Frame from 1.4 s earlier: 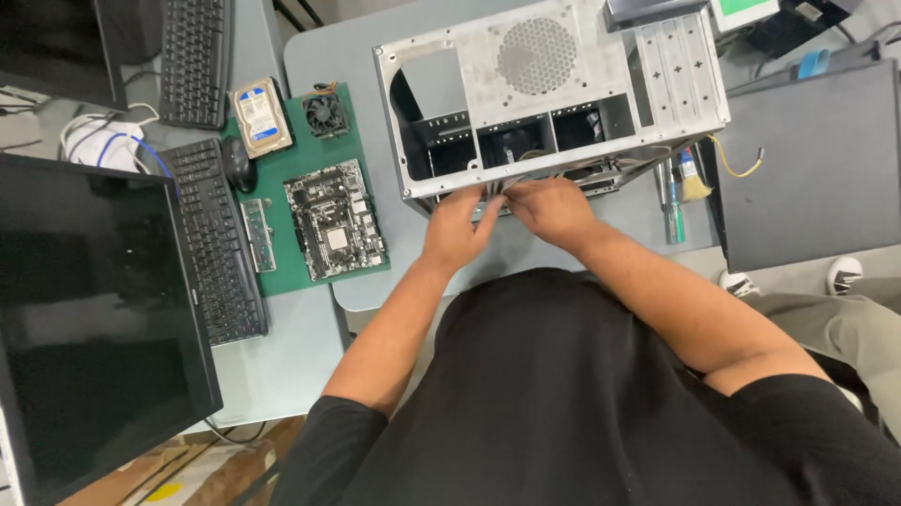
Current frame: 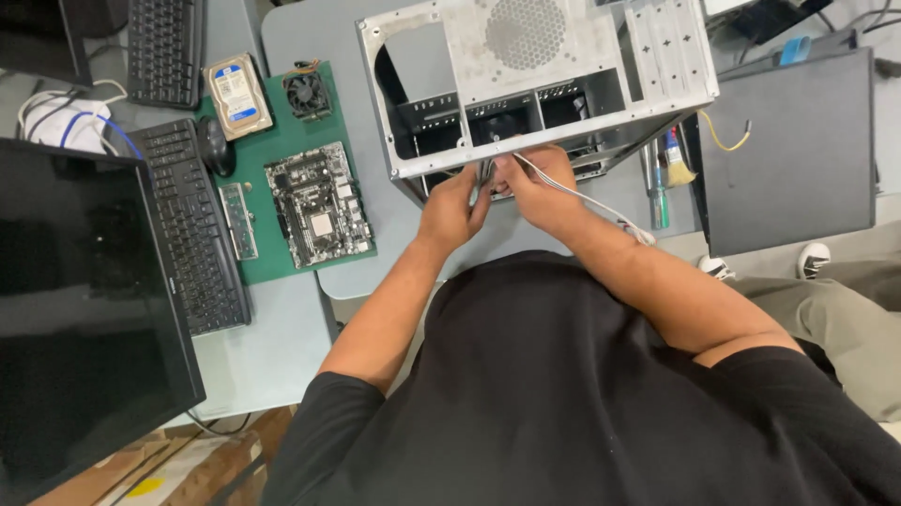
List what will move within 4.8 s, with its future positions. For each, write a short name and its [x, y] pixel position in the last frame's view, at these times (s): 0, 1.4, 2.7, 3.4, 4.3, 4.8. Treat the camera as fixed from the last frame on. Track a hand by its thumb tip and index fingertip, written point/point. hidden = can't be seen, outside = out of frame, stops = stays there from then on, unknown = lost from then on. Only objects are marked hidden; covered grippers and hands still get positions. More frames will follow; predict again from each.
white ribbon cable: [574, 194] [564, 241] [589, 232] [591, 221] [602, 184] [631, 155]
left hand: [488, 188]/[482, 176] [501, 171]/[489, 176] [497, 179]/[495, 168] [499, 175]/[502, 180] [498, 166]/[497, 173] [507, 164]/[506, 160]
right hand: [499, 151]/[502, 187] [510, 164]/[515, 175] [531, 170]/[530, 170] [545, 166]/[546, 168] [575, 151]/[562, 167] [598, 133]/[597, 145]

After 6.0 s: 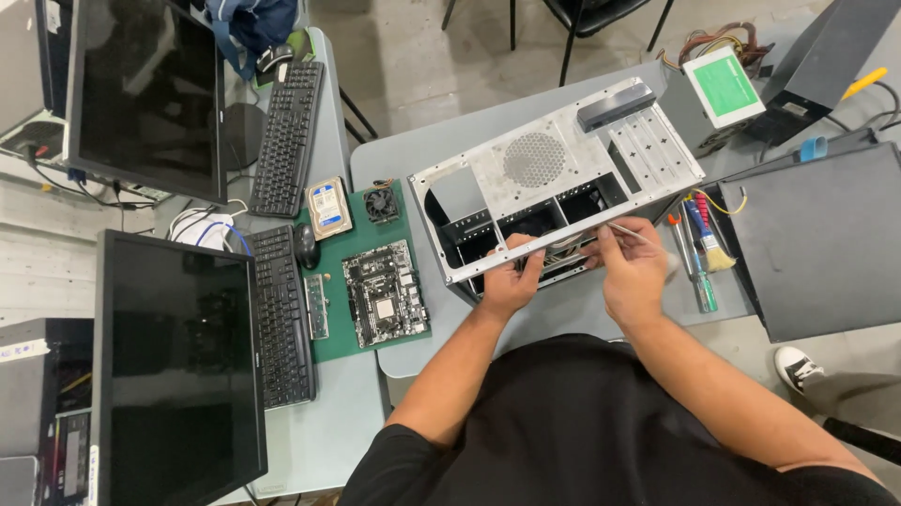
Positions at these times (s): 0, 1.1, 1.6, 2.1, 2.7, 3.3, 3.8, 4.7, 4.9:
white ribbon cable: [629, 233] [641, 216] [638, 220] [638, 220] [635, 222] [635, 225] [634, 227] [634, 230] [631, 235]
left hand: [542, 250]/[543, 251] [551, 248]/[539, 257] [546, 243]/[527, 261] [547, 245]/[538, 259] [550, 245]/[542, 257] [550, 248]/[541, 260] stops
right hand: [604, 228]/[610, 227] [607, 219]/[604, 226] [599, 222]/[599, 225] [599, 223]/[597, 225] [574, 234]/[575, 232] [571, 237]/[571, 231] [572, 243]/[570, 234] [572, 241]/[568, 237] [568, 240]/[562, 244]

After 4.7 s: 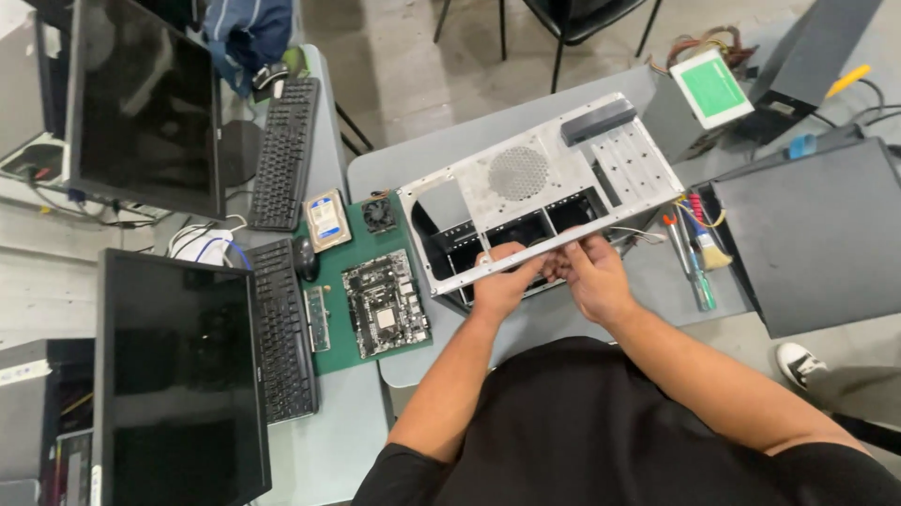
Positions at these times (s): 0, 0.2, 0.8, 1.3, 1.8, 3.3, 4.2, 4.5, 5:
white ribbon cable: [628, 231] [626, 236] [624, 233] [625, 234] [632, 231] [621, 242] [610, 243] stops
right hand: [568, 243]/[564, 240] [564, 243]/[558, 247] [549, 250]/[548, 250] [550, 251]/[552, 251] [569, 237]/[559, 252] [632, 219]/[619, 231] [606, 229]/[609, 222] stops

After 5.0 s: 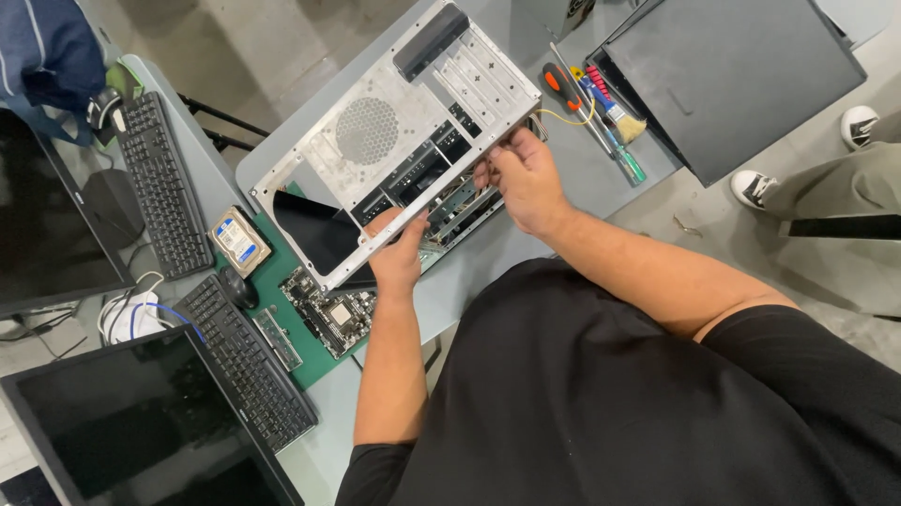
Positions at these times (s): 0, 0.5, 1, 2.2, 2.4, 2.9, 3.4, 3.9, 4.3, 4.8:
open metal computer case: [401, 157] [401, 157] [401, 157] [401, 157] [401, 157] [401, 157] [401, 157] [404, 163] [423, 189] [440, 204]
white ribbon cable: [481, 177] [480, 180] [482, 181] [469, 203] [455, 209] [455, 209] [455, 209] [455, 209] [455, 209] hidden
left hand: [426, 206]/[427, 227] [428, 208]/[428, 226] [429, 209]/[428, 227] [414, 235]/[416, 220] [420, 245]/[420, 226] [409, 238]/[430, 234] [403, 227]/[423, 223] [394, 228]/[419, 228] [333, 174]/[359, 177] [363, 156]/[368, 169]
right hand: [492, 150]/[487, 147] [513, 135]/[492, 147] [512, 135]/[494, 148] [503, 168]/[491, 183] [530, 172]/[524, 187] [532, 144]/[532, 126] [528, 140]/[535, 143] [531, 137]/[542, 141] [529, 130]/[568, 137] [519, 140]/[550, 153]

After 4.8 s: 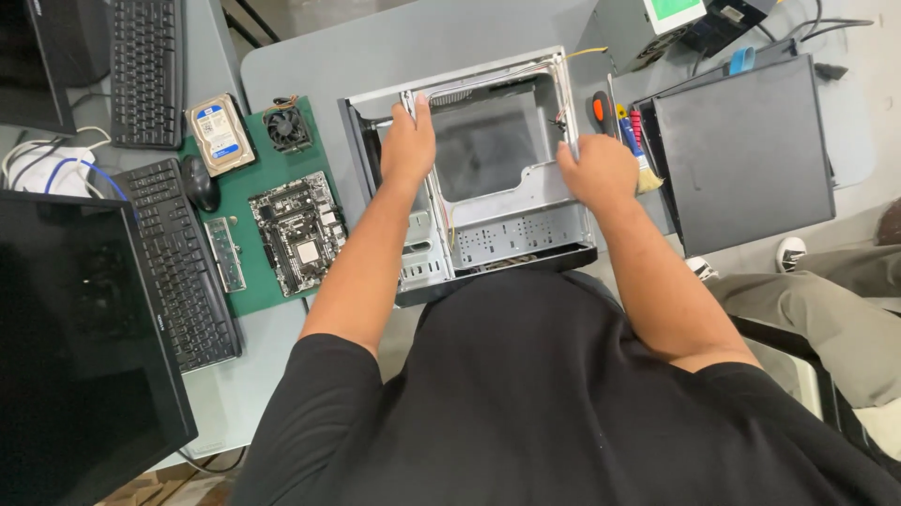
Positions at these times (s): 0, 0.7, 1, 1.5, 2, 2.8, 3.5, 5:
left hand: [419, 96]/[408, 112] [485, 112]/[475, 103] [499, 109]/[507, 75] [504, 89]/[510, 68] [503, 80]/[509, 72] [504, 84]/[512, 74] [499, 86]/[515, 77] [423, 110]/[422, 109]
right hand: [563, 145]/[585, 169] [535, 98]/[539, 74] [525, 92]/[523, 66] [529, 92]/[524, 65] [524, 97]/[521, 62] [527, 98]/[533, 66] [530, 96]/[528, 69] [527, 102]/[520, 80]

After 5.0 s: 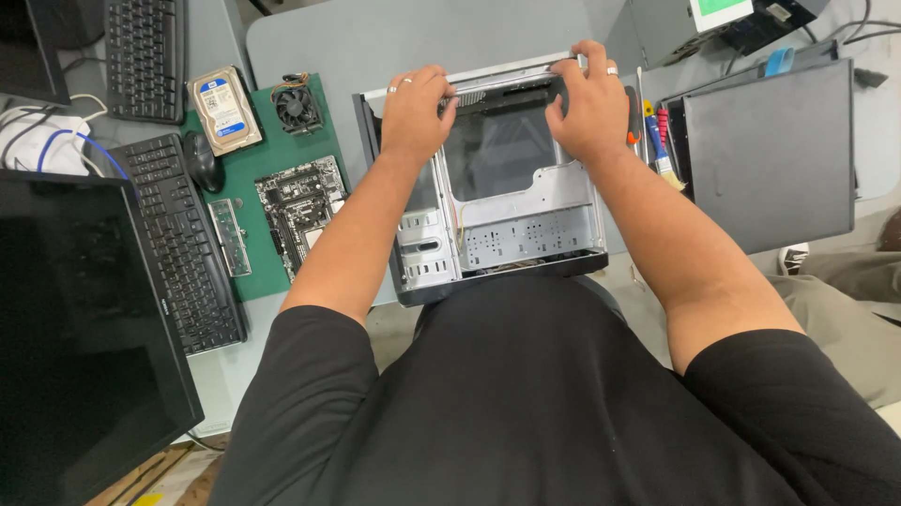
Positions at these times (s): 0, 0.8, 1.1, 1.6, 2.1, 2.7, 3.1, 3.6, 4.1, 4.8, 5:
open metal computer case: [486, 176] [486, 176] [486, 176] [487, 184] [494, 175] [490, 164] [498, 158] [505, 172] [513, 178] [508, 183] [504, 180]
left hand: [449, 102]/[449, 101] [448, 100]/[450, 95] [453, 108]/[444, 96] [390, 205]/[356, 189] [400, 203]/[378, 199] [410, 203]/[387, 205] [404, 196]/[386, 201] [399, 199]/[388, 202] [408, 218]/[392, 210] [413, 211]/[389, 198] [408, 169]/[384, 164]
right hand: [562, 101]/[557, 76] [561, 102]/[551, 79] [561, 100]/[559, 77] [603, 220]/[594, 223] [604, 213]/[592, 211] [597, 204]/[586, 210] [602, 197]/[588, 202] [601, 213]/[587, 213] [619, 222]/[608, 219] [578, 177]/[613, 171] [576, 169]/[610, 158]

